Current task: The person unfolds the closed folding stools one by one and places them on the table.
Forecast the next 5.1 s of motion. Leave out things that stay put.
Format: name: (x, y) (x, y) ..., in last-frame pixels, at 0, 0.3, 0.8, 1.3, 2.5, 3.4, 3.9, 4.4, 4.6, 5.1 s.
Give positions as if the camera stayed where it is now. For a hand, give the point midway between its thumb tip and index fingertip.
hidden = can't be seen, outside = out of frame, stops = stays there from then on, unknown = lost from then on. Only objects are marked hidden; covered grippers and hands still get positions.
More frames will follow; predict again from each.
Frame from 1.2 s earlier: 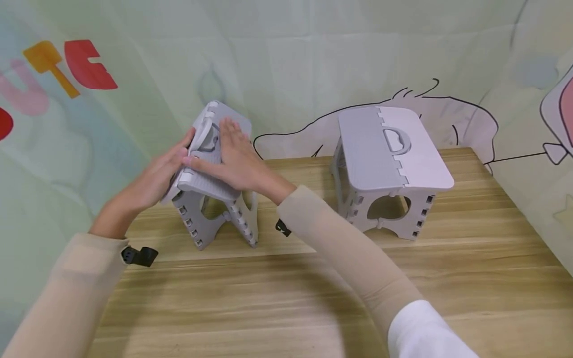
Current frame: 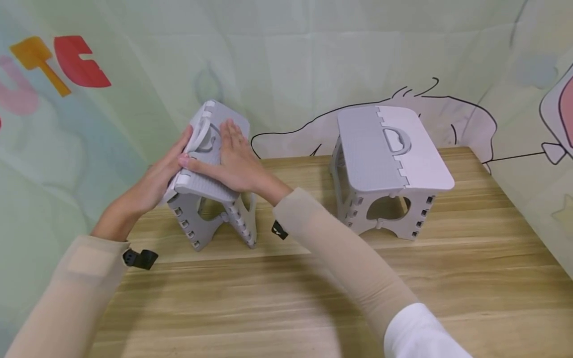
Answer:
left hand: (181, 141) (182, 140) (184, 142) (186, 143) (191, 148) (197, 152) unknown
right hand: (198, 139) (199, 140) (200, 141) (202, 141) (207, 144) (211, 148) (211, 149) unknown

